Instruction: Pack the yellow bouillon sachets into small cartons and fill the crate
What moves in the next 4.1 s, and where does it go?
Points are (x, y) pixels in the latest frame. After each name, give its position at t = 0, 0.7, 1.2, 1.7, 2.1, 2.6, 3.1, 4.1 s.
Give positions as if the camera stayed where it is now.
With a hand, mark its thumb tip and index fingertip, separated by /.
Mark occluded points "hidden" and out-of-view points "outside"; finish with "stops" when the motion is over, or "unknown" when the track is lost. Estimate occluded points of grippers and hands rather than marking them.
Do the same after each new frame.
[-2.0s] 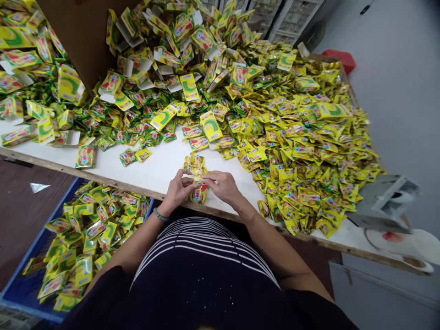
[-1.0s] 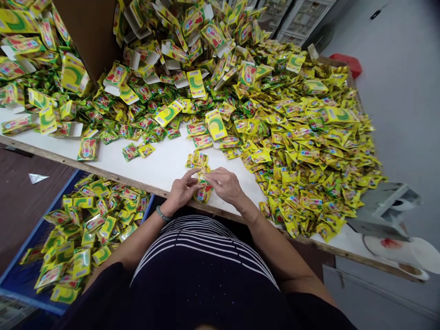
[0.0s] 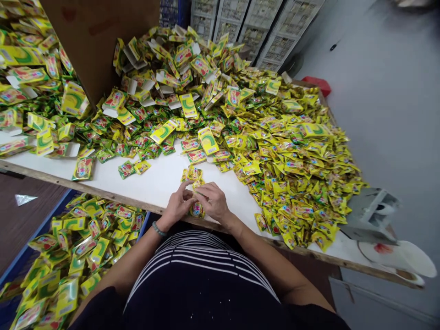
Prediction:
small yellow carton with green swoosh: (208, 141) (208, 141) (208, 141) (208, 141) (208, 141) (208, 141) (208, 138) (199, 194)
green bouillon sachet: hidden hidden (151, 146) (178, 171) (191, 181) (202, 177) (210, 177) (224, 171)
yellow bouillon sachet: hidden (188, 175) (196, 176) (198, 174) (201, 181) (214, 176) (219, 180) (229, 170)
left hand: (198, 197)/(196, 183) (139, 151)/(134, 156) (157, 155)/(150, 148) (180, 170)/(172, 167) (194, 185)/(190, 185) (212, 183)/(207, 179) (217, 140)/(201, 130) (204, 188)/(197, 179)
right hand: (196, 193)/(190, 192) (189, 181)/(185, 180) (200, 173)/(197, 171) (196, 173)/(203, 176) (198, 183)/(205, 184) (211, 178)/(217, 180) (217, 179)/(220, 181) (221, 169)/(227, 173)

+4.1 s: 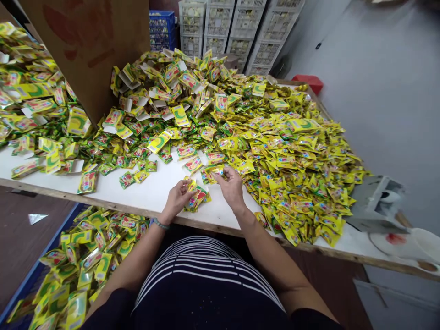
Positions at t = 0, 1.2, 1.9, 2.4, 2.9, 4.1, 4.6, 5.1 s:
green bouillon sachet: (216, 173) (207, 182) (207, 185) (203, 190) hidden hidden hidden hidden
yellow bouillon sachet: (220, 172) (213, 180) (213, 182) (208, 187) (204, 184) (197, 192) hidden hidden
left hand: (198, 191)/(193, 184) (195, 196)/(194, 192) (195, 197)/(195, 193) (196, 198)/(198, 195) (196, 197)/(195, 195) (200, 201)/(198, 196) stops
right hand: (212, 171)/(219, 175) (206, 183)/(215, 182) (207, 185)/(215, 184) (207, 192)/(212, 189) (200, 182)/(208, 186) (198, 193)/(198, 189) (193, 194)/(192, 194) (200, 194)/(195, 197)

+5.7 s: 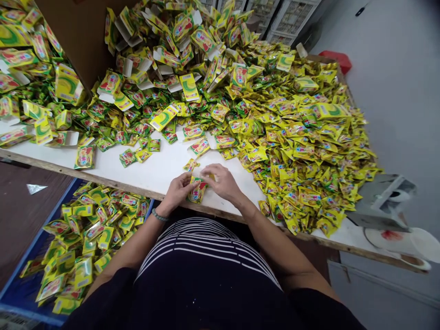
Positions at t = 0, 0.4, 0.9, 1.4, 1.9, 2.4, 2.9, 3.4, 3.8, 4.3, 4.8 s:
small yellow carton with green swoosh: (197, 191) (200, 192) (197, 192) (199, 192) (177, 186) hidden hidden hidden hidden hidden hidden
small yellow-green carton: (225, 141) (225, 141) (225, 141) (225, 141) (225, 141) (216, 150) (199, 170) (190, 173) (191, 177) (190, 183) (189, 184)
green bouillon sachet: hidden hidden hidden hidden hidden hidden (216, 155) (216, 155) (217, 155) (206, 169) (201, 172)
left hand: (201, 183)/(199, 175) (202, 186)/(194, 176) (201, 184)/(190, 175) (199, 183)/(198, 173) (179, 180)/(173, 174) (175, 174)/(173, 179) (196, 167)/(187, 166) (192, 170)/(189, 167) (192, 172)/(191, 169) (193, 175)/(193, 174) (192, 176)/(191, 176)
right hand: (203, 177)/(202, 176) (203, 181)/(203, 180) (202, 180)/(198, 180) (203, 182)/(199, 181) (214, 160)/(210, 150) (215, 156)/(218, 151) (194, 182)/(202, 158) (209, 167)/(204, 161) (213, 160)/(215, 154) (203, 168)/(206, 166) (208, 177)/(211, 171)

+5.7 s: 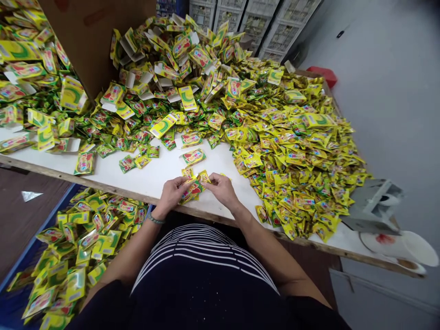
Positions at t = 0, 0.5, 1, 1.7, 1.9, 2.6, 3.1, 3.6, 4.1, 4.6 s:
small yellow-green carton: (191, 191) (195, 193) (191, 190) (191, 194) (190, 194) (191, 194) (153, 196) hidden hidden hidden
green bouillon sachet: hidden hidden hidden hidden hidden hidden hidden (213, 155) (216, 180) (244, 176)
left hand: (193, 182)/(193, 182) (199, 186)/(199, 184) (193, 177)/(192, 169) (194, 182)/(188, 175) (194, 182)/(188, 176) (192, 183)/(193, 178) (158, 189)/(156, 187) (180, 157)/(179, 162) (218, 173)/(212, 173) (232, 171)/(224, 167)
right hand: (201, 180)/(210, 186) (201, 182)/(198, 186) (197, 180)/(196, 177) (199, 182)/(192, 175) (199, 181)/(191, 176) (199, 189)/(193, 179) (182, 183)/(178, 169) (213, 159)/(211, 153) (217, 176)/(216, 174) (237, 171)/(241, 176)

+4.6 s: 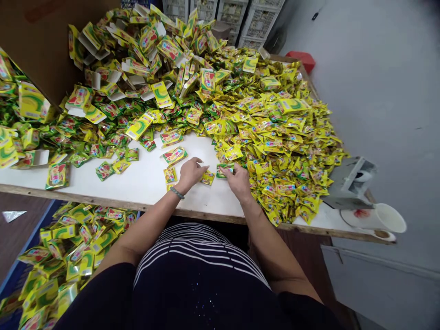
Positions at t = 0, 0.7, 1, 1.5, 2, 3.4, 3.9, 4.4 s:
small yellow-green carton: (175, 155) (175, 155) (175, 155) (181, 160) (186, 167) (188, 184) (184, 187) (178, 191)
yellow bouillon sachet: (207, 178) (203, 180) (196, 181) (201, 177) (195, 181) hidden hidden hidden
green bouillon sachet: (225, 171) (207, 176) (201, 177) (204, 172) (201, 177) (193, 170) hidden hidden
left hand: (212, 167)/(205, 164) (201, 174)/(200, 175) (198, 175)/(194, 174) (179, 164)/(180, 156) (189, 167)/(184, 165) (197, 188)/(193, 182) (190, 179)/(178, 167) (181, 177)/(174, 172)
right hand: (217, 167)/(222, 171) (203, 175)/(207, 178) (198, 176)/(198, 173) (199, 172)/(200, 170) (196, 178)/(197, 178) (195, 170)/(196, 171) (190, 175)/(187, 170) (184, 179)/(180, 172)

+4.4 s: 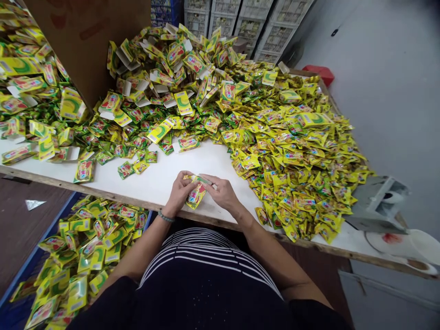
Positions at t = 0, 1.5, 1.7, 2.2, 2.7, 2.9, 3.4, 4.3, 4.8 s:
small yellow-green carton: (196, 194) (122, 212) hidden hidden hidden hidden hidden hidden hidden
small yellow-green carton: (188, 142) (188, 142) (188, 142) (188, 142) (188, 142) (190, 144) (196, 151) stops
green bouillon sachet: hidden hidden hidden hidden hidden (183, 150) (197, 165) (200, 165) (203, 169)
left hand: (200, 181)/(192, 176) (138, 198)/(131, 194) (148, 184)/(141, 186) (191, 179)/(187, 173) (171, 152)/(173, 150) (183, 155)/(182, 157) (197, 167)/(196, 163) (205, 168)/(199, 166) (198, 166)/(197, 170)
right hand: (202, 183)/(198, 176) (224, 169)/(225, 159) (242, 163)/(246, 151) (206, 167)/(206, 172) (236, 159)/(234, 153) (236, 157)/(233, 156) (205, 161)/(207, 163) (205, 165)/(206, 166) (199, 168)/(201, 168)

